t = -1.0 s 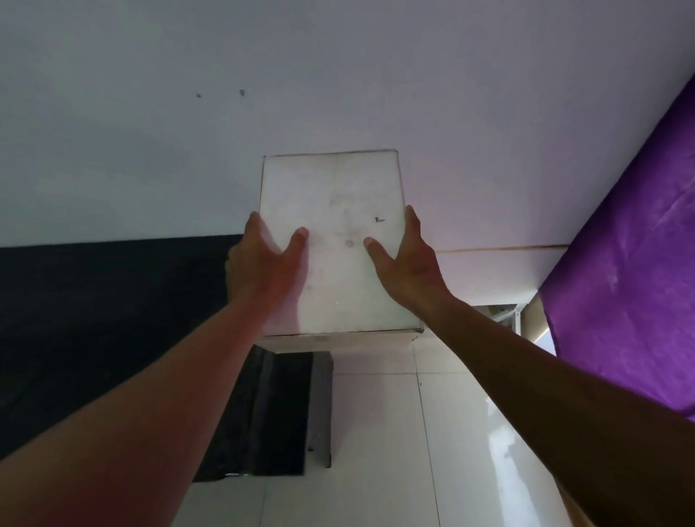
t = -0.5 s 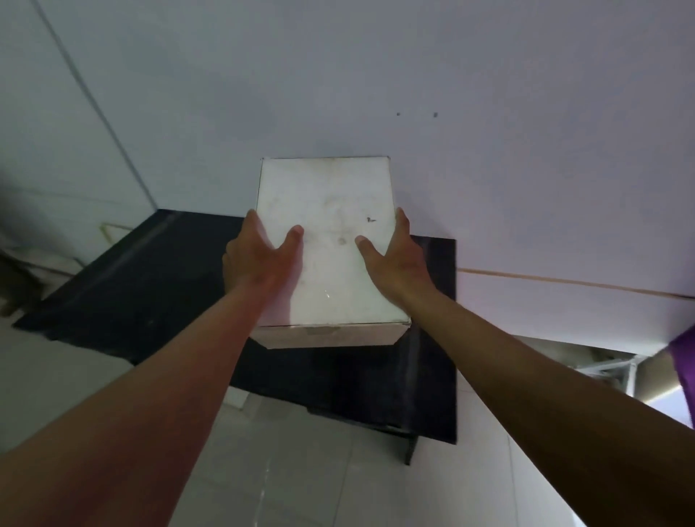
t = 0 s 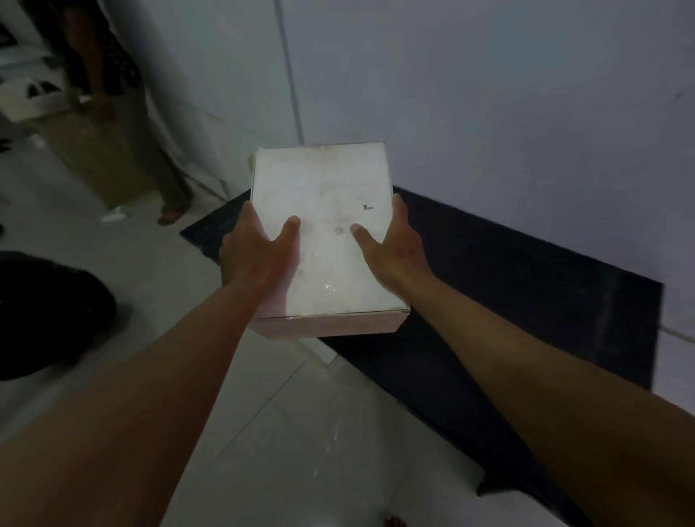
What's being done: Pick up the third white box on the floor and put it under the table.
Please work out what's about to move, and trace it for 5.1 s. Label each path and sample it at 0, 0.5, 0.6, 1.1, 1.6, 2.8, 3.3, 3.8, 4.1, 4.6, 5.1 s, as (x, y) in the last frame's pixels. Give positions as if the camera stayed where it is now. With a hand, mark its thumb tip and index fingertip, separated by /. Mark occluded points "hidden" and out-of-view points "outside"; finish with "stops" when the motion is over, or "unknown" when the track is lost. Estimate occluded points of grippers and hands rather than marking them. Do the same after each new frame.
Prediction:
white cardboard box: (326, 234) (196, 240) (181, 241) (178, 262) (156, 330) (292, 421) (310, 430) (310, 430) (308, 430) (326, 418) (346, 390)
left hand: (291, 218)/(267, 213) (161, 226)/(145, 226) (148, 229)/(135, 229) (156, 246)/(152, 234) (145, 307)/(157, 277) (285, 406)/(286, 383) (302, 418)/(301, 397) (303, 428)/(307, 407) (281, 457)/(306, 424) (299, 442)/(318, 417) (325, 407)/(334, 393)
right hand: (355, 223)/(394, 190) (216, 230)/(256, 204) (199, 234)/(241, 210) (191, 264)/(235, 248) (162, 344)/(203, 335) (302, 431)/(326, 428) (318, 440)/(339, 436) (310, 440)/(328, 430) (284, 462)/(308, 439) (307, 446)/(326, 427) (332, 413)/(344, 400)

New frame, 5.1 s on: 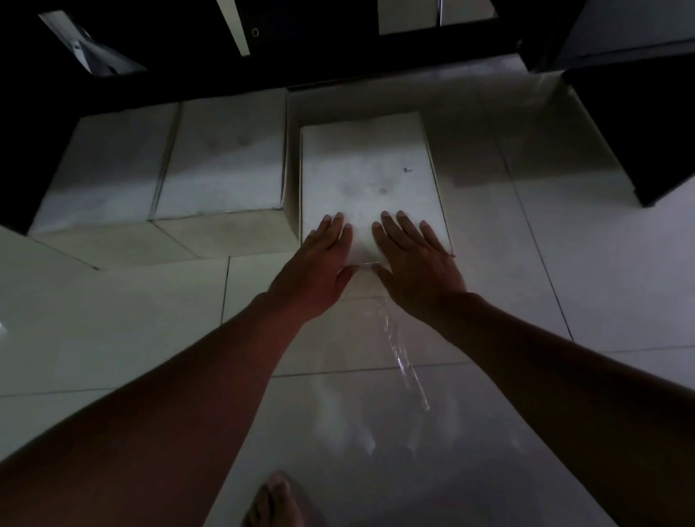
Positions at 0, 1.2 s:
white cardboard box: (369, 192) (345, 144)
left hand: (351, 265)/(346, 224) (329, 202)/(326, 168)
right hand: (375, 263)/(378, 220) (351, 204)/(354, 163)

